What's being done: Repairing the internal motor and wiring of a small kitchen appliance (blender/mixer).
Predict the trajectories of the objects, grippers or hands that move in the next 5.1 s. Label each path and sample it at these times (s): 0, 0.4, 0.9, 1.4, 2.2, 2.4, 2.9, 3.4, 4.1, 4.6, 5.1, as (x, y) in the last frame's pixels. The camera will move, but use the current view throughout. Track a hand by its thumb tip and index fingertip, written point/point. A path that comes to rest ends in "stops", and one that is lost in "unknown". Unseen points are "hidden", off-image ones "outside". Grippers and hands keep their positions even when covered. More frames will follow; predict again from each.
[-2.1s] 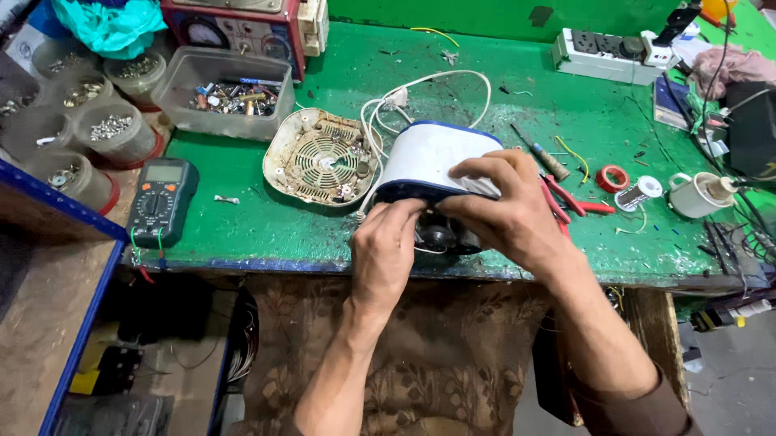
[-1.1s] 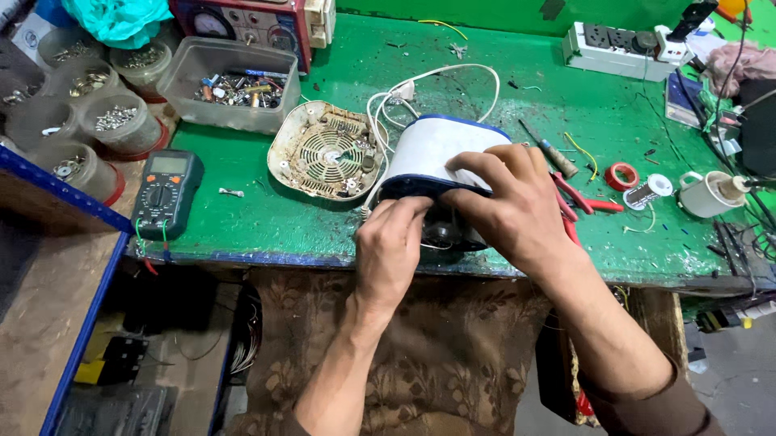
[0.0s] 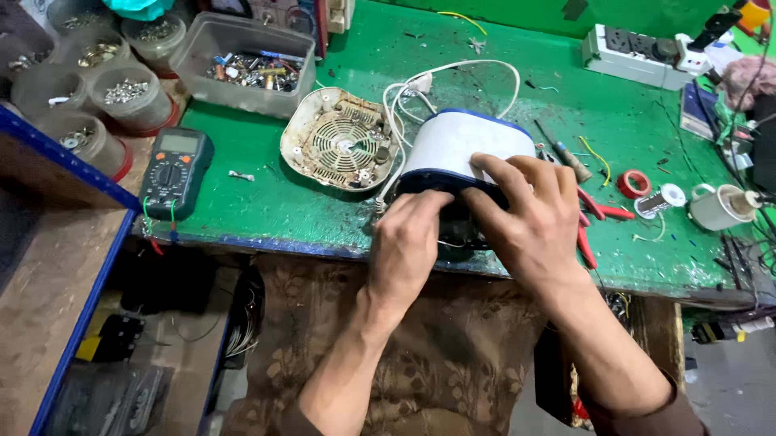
white and blue blender motor base: (463, 171) (461, 171) (463, 171) (462, 171) (466, 173) (470, 177) (475, 176) (491, 223) (470, 257) (474, 271) (468, 274)
left hand: (434, 204)/(453, 196) (431, 203)/(445, 192) (426, 212)/(438, 196) (429, 218)/(438, 197) (431, 224)/(445, 198) (384, 212)/(398, 184) (413, 207)/(412, 158) (416, 251)/(421, 174) (386, 314)/(394, 192) (444, 345)/(423, 209) (442, 339)/(419, 208)
right hand: (472, 184)/(473, 194) (470, 187)/(471, 196) (484, 198)/(477, 201) (478, 201)/(471, 201) (483, 202)/(465, 203) (540, 217)/(561, 178) (496, 235)/(541, 148) (525, 280)/(509, 230) (498, 338)/(487, 283) (504, 345)/(484, 301) (499, 343)/(471, 296)

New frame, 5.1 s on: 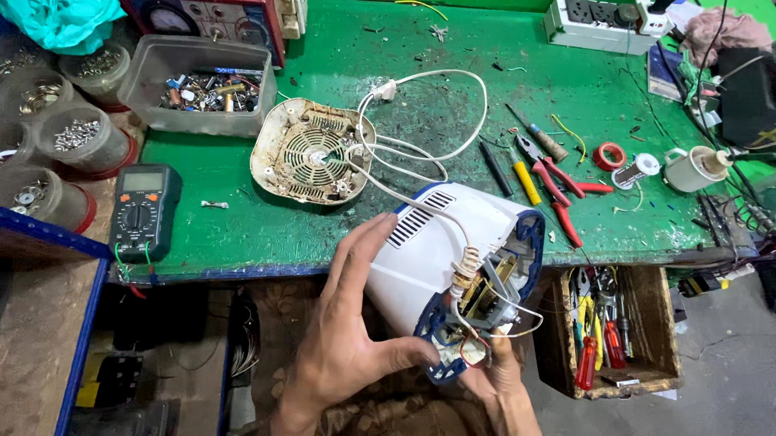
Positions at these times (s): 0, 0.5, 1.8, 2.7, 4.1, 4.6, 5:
white and blue blender motor base: (453, 276) (446, 280) (418, 237) (420, 234) (455, 220) (486, 199) (500, 189)
left hand: (431, 361)/(394, 221) (424, 359)/(386, 223) (329, 263)/(370, 236) (334, 259)/(355, 228) (375, 234)/(368, 198) (360, 205)/(348, 161) (548, 182)/(557, 77)
right hand: (494, 334)/(462, 289) (490, 341)/(456, 296) (476, 325)/(510, 219) (510, 327)/(503, 208) (547, 263)/(504, 187) (546, 243)/(530, 180) (541, 224)/(563, 161)

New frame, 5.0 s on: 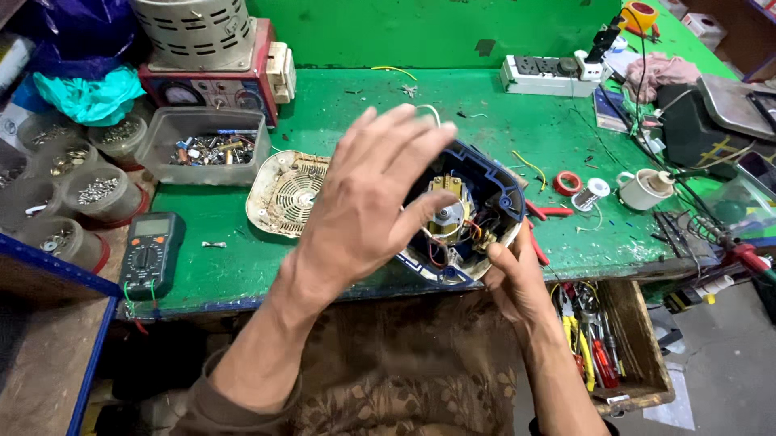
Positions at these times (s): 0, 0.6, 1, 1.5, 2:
white and blue blender motor base: (451, 216) (462, 195) (480, 189) (473, 199) (466, 194)
white power cord with plug: (427, 109) (367, 165) (371, 169) (344, 156) (344, 156)
left hand: (461, 201)/(456, 124) (380, 181)/(392, 177) (388, 186)/(386, 161) (383, 157)/(399, 155) (366, 144)/(400, 168)
right hand: (485, 242)/(504, 190) (492, 243)/(547, 174) (518, 234)/(565, 175) (501, 246)/(559, 182) (465, 272)/(524, 185)

